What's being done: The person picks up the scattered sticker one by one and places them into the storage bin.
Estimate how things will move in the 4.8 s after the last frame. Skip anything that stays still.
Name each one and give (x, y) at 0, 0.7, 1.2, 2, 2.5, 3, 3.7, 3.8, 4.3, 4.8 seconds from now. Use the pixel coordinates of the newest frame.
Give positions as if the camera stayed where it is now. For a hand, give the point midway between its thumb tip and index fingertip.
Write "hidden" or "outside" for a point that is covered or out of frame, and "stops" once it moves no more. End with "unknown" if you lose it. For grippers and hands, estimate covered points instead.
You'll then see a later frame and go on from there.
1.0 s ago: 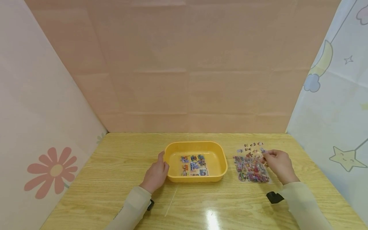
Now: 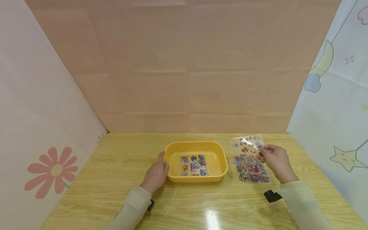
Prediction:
clear sticker sheet with small orange and blue cartoons: (248, 149) (241, 149) (236, 149) (225, 149) (218, 150) (212, 153) (209, 156) (208, 157) (205, 159) (203, 159)
right hand: (265, 149) (258, 147) (252, 147) (240, 148) (232, 148) (226, 149) (218, 152) (217, 153) (216, 157) (218, 159)

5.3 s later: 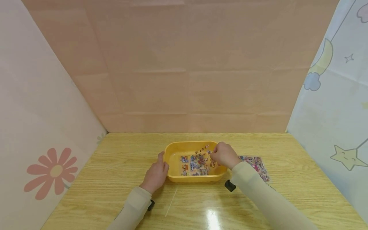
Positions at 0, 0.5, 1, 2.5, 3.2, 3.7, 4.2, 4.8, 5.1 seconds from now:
clear sticker sheet with small orange and blue cartoons: (202, 159) (188, 165) stops
right hand: (217, 160) (215, 160) (215, 160) (232, 153) (250, 164) (256, 169) (256, 171) (259, 170) (260, 171)

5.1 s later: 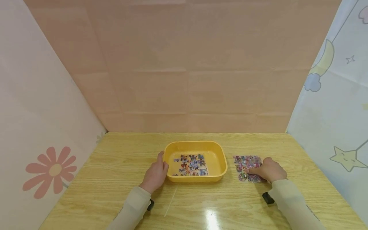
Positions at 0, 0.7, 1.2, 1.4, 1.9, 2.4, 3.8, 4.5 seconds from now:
right hand: (260, 172) (261, 174) (261, 173) (262, 171) (264, 174) (270, 173) (270, 160) (270, 157)

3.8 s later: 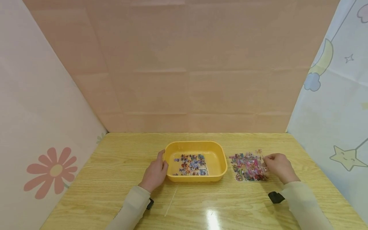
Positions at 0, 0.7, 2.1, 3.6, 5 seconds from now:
clear sticker sheet with pink cartoons: (249, 165) (249, 161) (250, 151) (229, 147) (211, 150)
right hand: (270, 160) (270, 157) (270, 149) (246, 144) (227, 146)

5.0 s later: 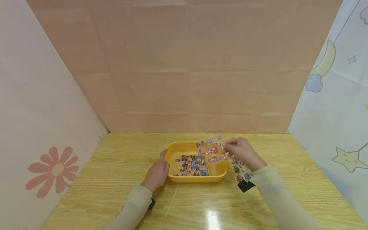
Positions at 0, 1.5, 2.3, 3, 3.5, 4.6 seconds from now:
clear sticker sheet with pink cartoons: (212, 151) (198, 160) (197, 161) (195, 164) (192, 165) (192, 165)
right hand: (228, 146) (212, 153) (213, 158) (213, 158) (213, 155) (230, 154)

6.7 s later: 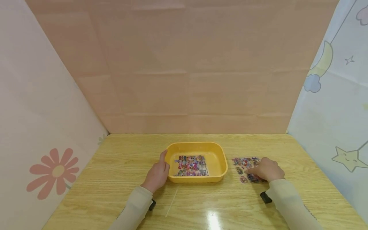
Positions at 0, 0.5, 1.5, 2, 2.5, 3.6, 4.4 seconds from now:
right hand: (257, 174) (260, 175) (261, 176) (265, 170) (265, 166) (264, 163) (264, 160)

